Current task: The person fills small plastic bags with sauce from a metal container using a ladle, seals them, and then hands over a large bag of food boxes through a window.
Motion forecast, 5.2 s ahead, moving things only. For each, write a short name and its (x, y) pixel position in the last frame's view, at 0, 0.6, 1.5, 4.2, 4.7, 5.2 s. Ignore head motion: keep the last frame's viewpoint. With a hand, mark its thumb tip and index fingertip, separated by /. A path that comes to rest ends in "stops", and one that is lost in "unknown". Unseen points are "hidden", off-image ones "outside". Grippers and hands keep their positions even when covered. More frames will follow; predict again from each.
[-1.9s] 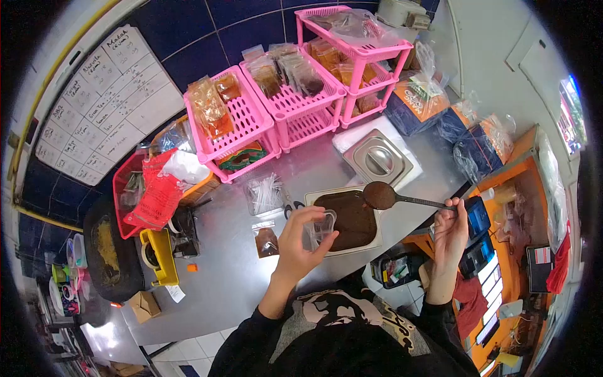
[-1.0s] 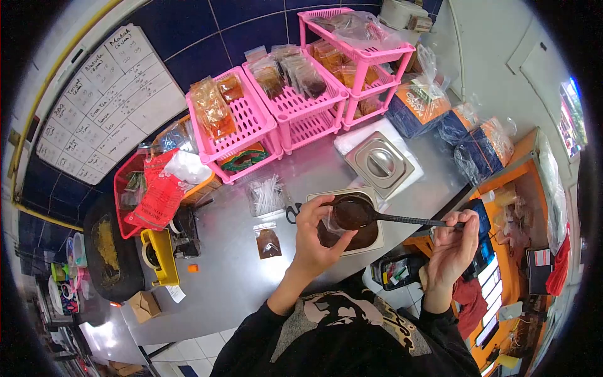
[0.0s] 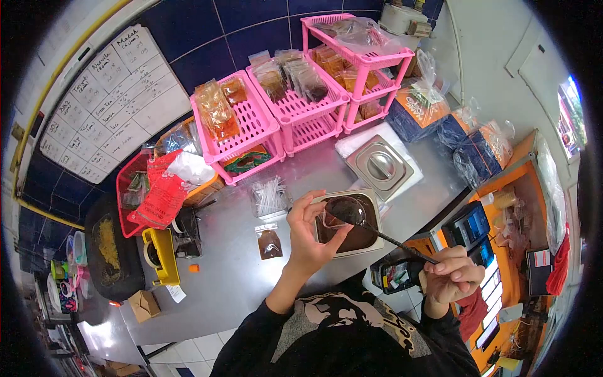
black ladle: (382, 236) (386, 205) (372, 235) stops
right hand: (462, 288)/(454, 270) (456, 214)/(444, 212) (404, 234)/(425, 223) unknown

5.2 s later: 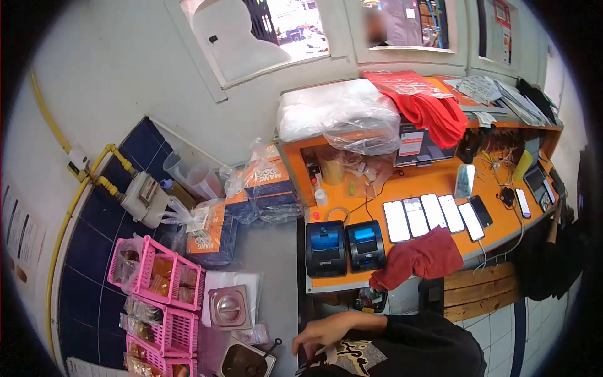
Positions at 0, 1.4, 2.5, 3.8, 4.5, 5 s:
large bag of food boxes: (270, 183) (270, 170) (236, 120) (408, 59) hidden hidden
left hand: (176, 374)/(168, 376) (266, 227)/(259, 223) (270, 235)/(260, 228) (265, 228)/(257, 223) (347, 362)/(346, 357) outside
right hand: (309, 344)/(299, 352) (250, 166)/(253, 159) (225, 6)/(219, 8) (402, 13)/(395, 10) (303, 349)/(300, 353) (271, 320)/(266, 314)

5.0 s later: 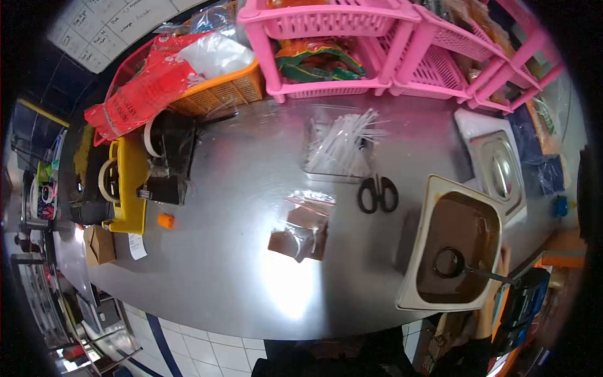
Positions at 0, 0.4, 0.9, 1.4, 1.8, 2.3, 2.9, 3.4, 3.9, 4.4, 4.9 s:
small clear zip bag: hidden hidden hidden hidden hidden hidden hidden hidden (79, 74) (472, 369) (450, 358)
left hand: (311, 308)/(309, 300) (316, 293)/(313, 285) (323, 285)/(319, 275) outside (211, 127)/(209, 116) (98, 74)/(96, 55) (148, 148)/(150, 144) (141, 133)/(139, 132) (66, 71)/(57, 65) outside/(477, 371) (451, 359)/(453, 355)
right hand: (488, 255)/(494, 243) (494, 249)/(498, 238) (494, 246)/(499, 229) (482, 254)/(489, 240) (487, 266)/(493, 258) (497, 260)/(498, 251) (517, 265)/(515, 259) (520, 265)/(518, 261) (515, 260)/(521, 253) (487, 355)/(496, 359) (476, 339)/(489, 338)

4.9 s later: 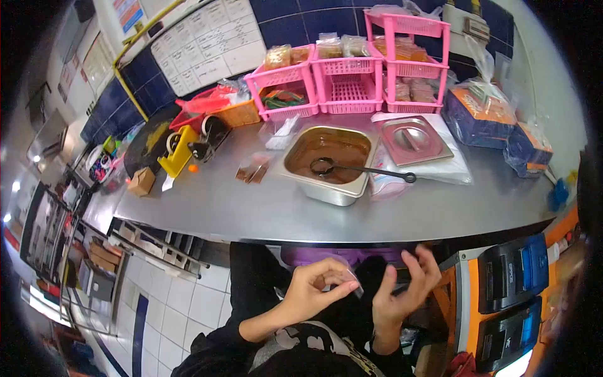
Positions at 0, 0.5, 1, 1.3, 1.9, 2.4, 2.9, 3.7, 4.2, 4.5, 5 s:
black ladle: (361, 170) (361, 170) (361, 170) (361, 170) (354, 171) (345, 185) (370, 188) (378, 182) (386, 156) (390, 111) (346, 96)
metal sauce container: (329, 161) (329, 161) (329, 161) (329, 161) (320, 151) (307, 147) stops
small clear zip bag: (347, 278) (331, 263) (304, 243) (296, 225) (278, 199) (276, 221) (232, 195) (243, 123) (256, 99) (276, 116) (288, 124)
left hand: (352, 285)/(351, 276) (335, 276)/(337, 267) (302, 248)/(296, 232) (301, 270)/(312, 238) (274, 188)/(285, 173) (266, 223)/(291, 212) (217, 200)/(236, 199) (250, 143)/(252, 110) (262, 111)/(261, 86) (279, 122)/(280, 102) (300, 135)/(278, 98)
right hand: (388, 264)/(401, 252) (343, 276)/(345, 270) (320, 255)/(320, 252) (311, 262)/(309, 250) (404, 163)/(399, 158) (402, 152)/(391, 158) (426, 172)/(417, 172) (437, 184)/(426, 184) (450, 161)/(441, 161) (467, 118)/(454, 117) (430, 79)/(417, 83)

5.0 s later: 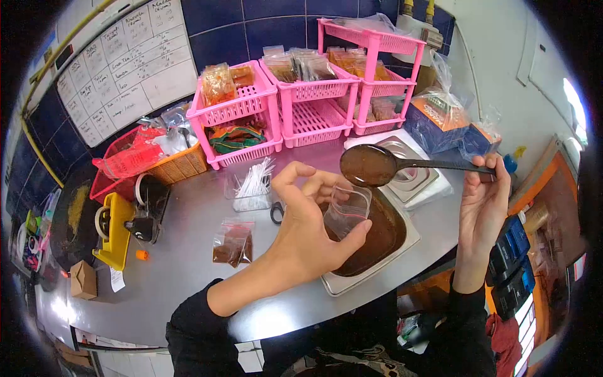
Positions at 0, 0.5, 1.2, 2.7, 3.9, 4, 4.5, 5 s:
black ladle: (416, 164) (422, 174) (407, 191) (403, 236) stops
small clear zip bag: (346, 210) (345, 209) (345, 203) (384, 234) (216, 271) (222, 249) (228, 242) (230, 241)
small clear zip bag: hidden hidden hidden hidden hidden hidden (407, 211) (407, 315)
left hand: (361, 220)/(323, 169) (359, 215)/(319, 164) (358, 215)/(312, 156) (384, 246)/(332, 175) (218, 228)/(186, 194) (220, 223)/(204, 193) (232, 230)/(222, 209) (311, 329)/(316, 321)
right hand: (504, 160)/(492, 161) (527, 188)/(510, 187) (523, 266)/(507, 241) (385, 241)/(397, 219) (467, 293)/(460, 295) (442, 258)/(443, 257) (405, 230)/(402, 218) (431, 293)/(431, 292)

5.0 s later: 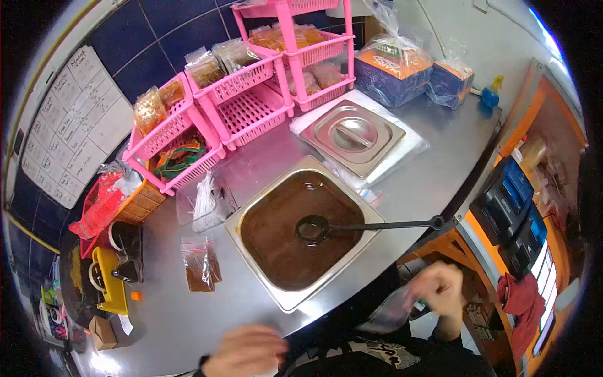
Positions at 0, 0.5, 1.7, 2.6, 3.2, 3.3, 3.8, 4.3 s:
black ladle: (366, 226) (366, 226) (366, 226) (366, 226) (366, 226) (360, 227) (345, 232) (344, 239)
small clear zip bag: (388, 313) (356, 320) (339, 329) (340, 327) (340, 325) (317, 329) (261, 339) (221, 341)
small clear zip bag: hidden (387, 318) hidden hidden hidden (430, 287) (414, 260) (419, 251)
left hand: (272, 348)/(273, 341) (342, 323)/(334, 303) (339, 332)/(325, 327) (361, 335)/(361, 321) (342, 337)/(335, 324) (330, 342)/(319, 331) (284, 347)/(264, 347) (246, 344)/(226, 347)
right hand: (415, 283)/(414, 282) (399, 300)/(404, 298) (348, 326)/(339, 321) (381, 304)/(373, 297) (428, 258)/(434, 235) (437, 245)/(441, 203) (424, 205)/(409, 204) (411, 192)/(400, 201)

